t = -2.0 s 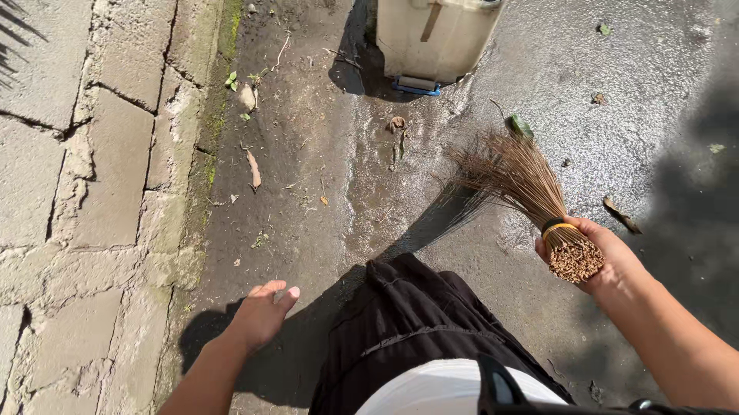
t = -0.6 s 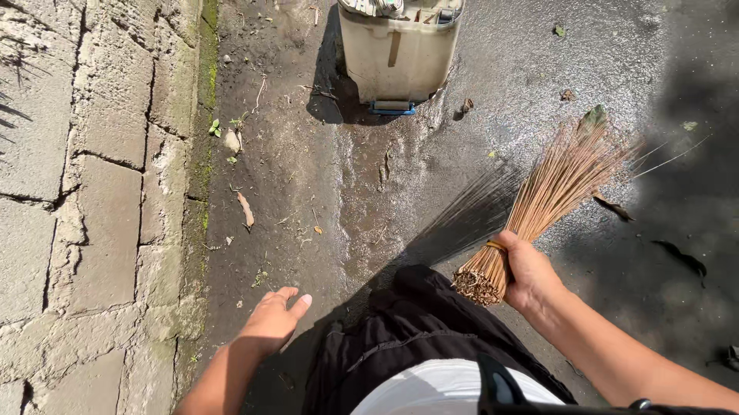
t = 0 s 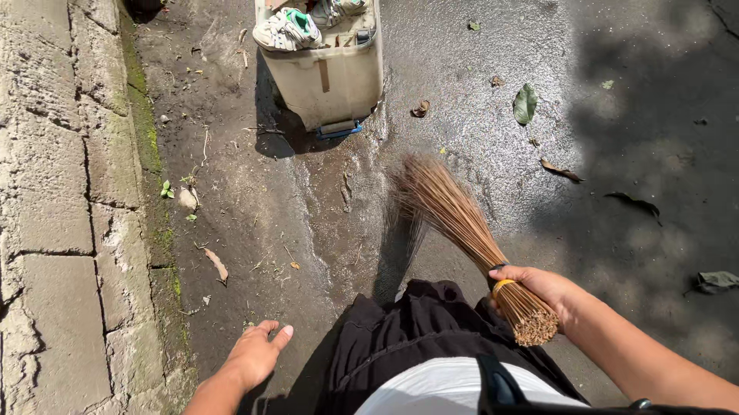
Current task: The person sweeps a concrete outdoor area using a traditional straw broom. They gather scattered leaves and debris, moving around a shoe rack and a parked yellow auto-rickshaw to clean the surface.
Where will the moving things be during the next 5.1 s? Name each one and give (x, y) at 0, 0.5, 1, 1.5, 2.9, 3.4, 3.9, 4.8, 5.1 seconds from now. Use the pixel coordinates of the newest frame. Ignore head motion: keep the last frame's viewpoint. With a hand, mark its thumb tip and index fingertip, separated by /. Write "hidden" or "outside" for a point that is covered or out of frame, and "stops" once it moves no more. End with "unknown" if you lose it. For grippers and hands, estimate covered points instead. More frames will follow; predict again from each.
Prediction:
straw broom: (476, 240) (707, 222) (500, 120) (692, 107) outside outside outside outside outside
broad green leaf: (524, 104) (524, 104) (524, 104) (568, 106) hidden hidden hidden hidden hidden
left hand: (290, 329)/(274, 323) (349, 276)/(332, 266) (384, 244)/(360, 243) (457, 186)/(429, 189) (638, 88)/(608, 84) outside outside outside outside
right hand: (492, 273)/(495, 286) (677, 239)/(676, 245) (529, 150)/(527, 156) (701, 122)/(693, 137) outside outside outside outside outside

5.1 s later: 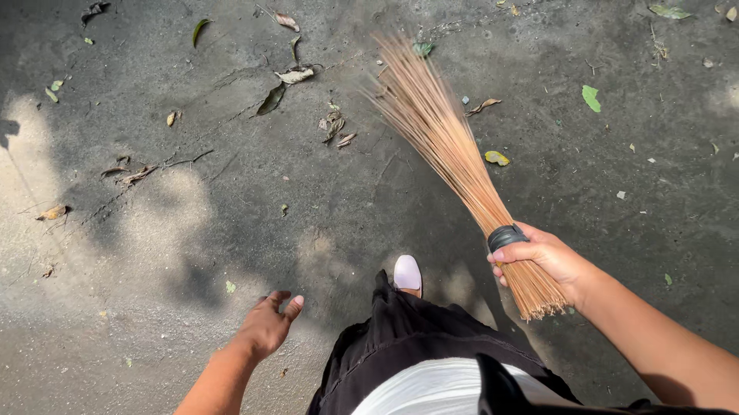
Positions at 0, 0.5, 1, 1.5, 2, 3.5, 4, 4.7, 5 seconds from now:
straw broom: (468, 179) (551, 247) (450, 70) (519, 109) outside (387, 14) (367, 111) (247, 67) (258, 195)
dark green leaf with stem: (423, 50) (423, 50) outside outside outside outside outside outside hidden
small yellow leaf: (497, 158) (497, 158) outside outside stops
left hand: (301, 297)/(285, 294) (306, 276)/(287, 279) (297, 211)/(281, 216) (284, 144)/(270, 155) (293, 187)/(280, 205) (460, 185)/(455, 211) (432, 227)/(432, 251) (375, 248)/(380, 269) (390, 268)/(401, 285)
right hand: (494, 256)/(491, 238) (537, 225)/(536, 234) (482, 136)/(474, 119) (510, 91)/(505, 98) outside outside/(434, 10) (396, 75)/(386, 89) (286, 68)/(292, 72) (284, 155)/(286, 163)

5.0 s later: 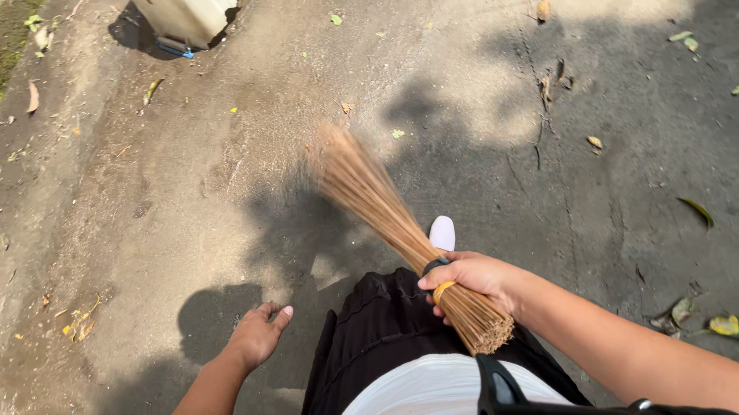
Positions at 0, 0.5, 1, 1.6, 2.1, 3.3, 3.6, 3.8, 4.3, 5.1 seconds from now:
straw broom: (402, 233) (603, 177) (583, 75) (543, 47) outside outside outside outside outside outside
left hand: (289, 309)/(276, 307) (357, 214)/(341, 220) (370, 172)/(351, 181) (372, 73)/(354, 87) (373, 21)/(355, 38) outside outside outside outside outside
right hand: (423, 282)/(426, 272) (618, 202)/(615, 219) (578, 113)/(577, 124) (572, 62)/(567, 88) outside outside outside outside outside outside

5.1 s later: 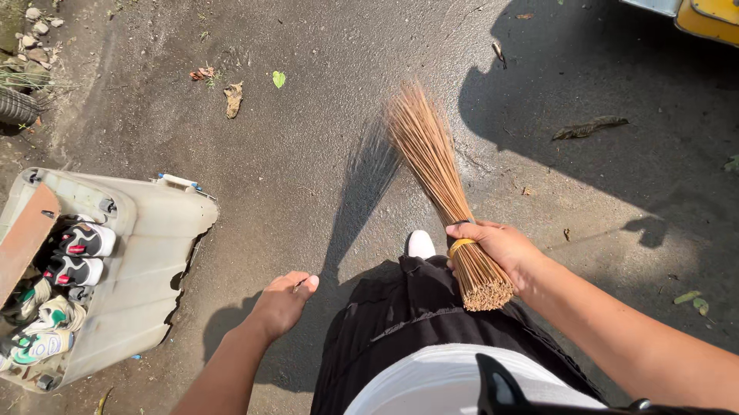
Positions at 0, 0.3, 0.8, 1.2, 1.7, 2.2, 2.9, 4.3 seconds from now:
straw broom: (448, 196) (472, 168) (573, 136) (268, 68) (154, 108) (324, 94) (299, 72) (523, 9)
left hand: (314, 280)/(307, 277) (305, 272)/(295, 272) (256, 231)/(252, 239) (150, 207)/(156, 220) (31, 217)/(41, 229) (85, 150)/(95, 156) (156, 111)/(158, 119) (380, 38)/(366, 48)
right hand: (453, 230)/(455, 233) (490, 188)/(489, 204) (550, 124)/(545, 130) (265, 110)/(282, 98) (155, 118)/(181, 121) (320, 104)/(323, 112) (281, 108)/(316, 104) (525, 42)/(523, 50)

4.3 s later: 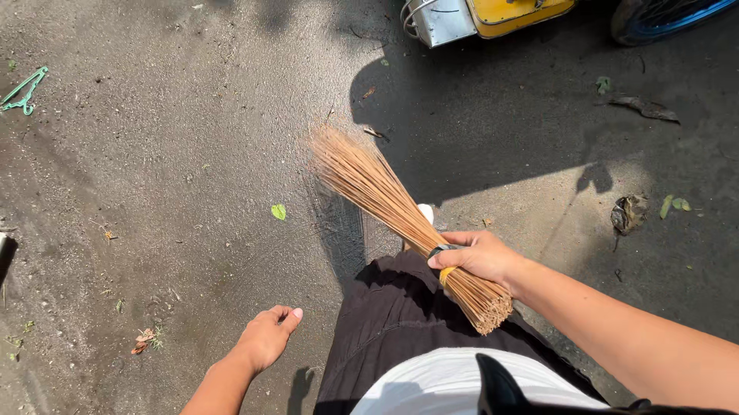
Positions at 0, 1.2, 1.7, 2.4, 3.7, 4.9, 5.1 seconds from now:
straw broom: (404, 221) (567, 46) (618, 57) outside outside outside outside
long curled brown leaf: (644, 110) (644, 110) (644, 110) outside outside stops
left hand: (300, 311)/(290, 313) (377, 102)/(360, 112) (451, 57)/(426, 68) outside/(551, 10) outside outside outside
right hand: (433, 263)/(430, 244) (572, 71)/(560, 88) (641, 80)/(626, 96) outside outside outside outside

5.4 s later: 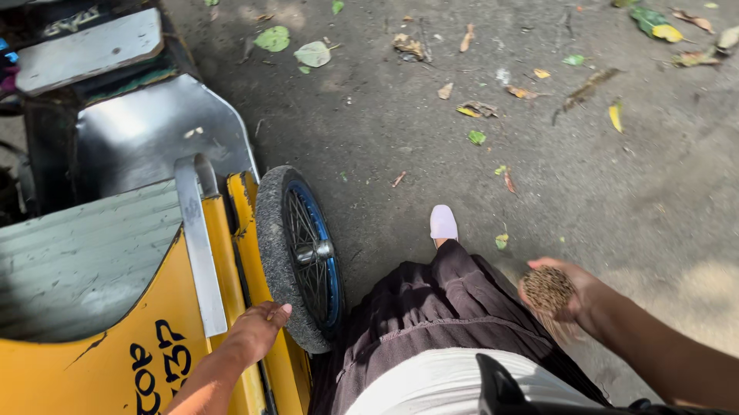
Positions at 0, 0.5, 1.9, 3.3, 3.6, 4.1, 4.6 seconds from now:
straw broom: (547, 294) (480, 72) (453, 103) outside outside outside outside
round pale green leaf: (313, 54) (313, 54) (313, 54) outside outside stops
round spotted green leaf: (273, 39) (273, 39) (273, 39) (273, 39) (273, 39) outside outside
left hand: (289, 305)/(275, 306) (355, 237)/(342, 247) (362, 201)/(351, 220) (248, 130)/(253, 156) (246, 105)/(250, 133) (238, 76)/(247, 110) (231, 17)/(239, 52)
right hand: (543, 264)/(531, 275) (515, 133)/(514, 124) (486, 99)/(481, 109) outside outside outside outside

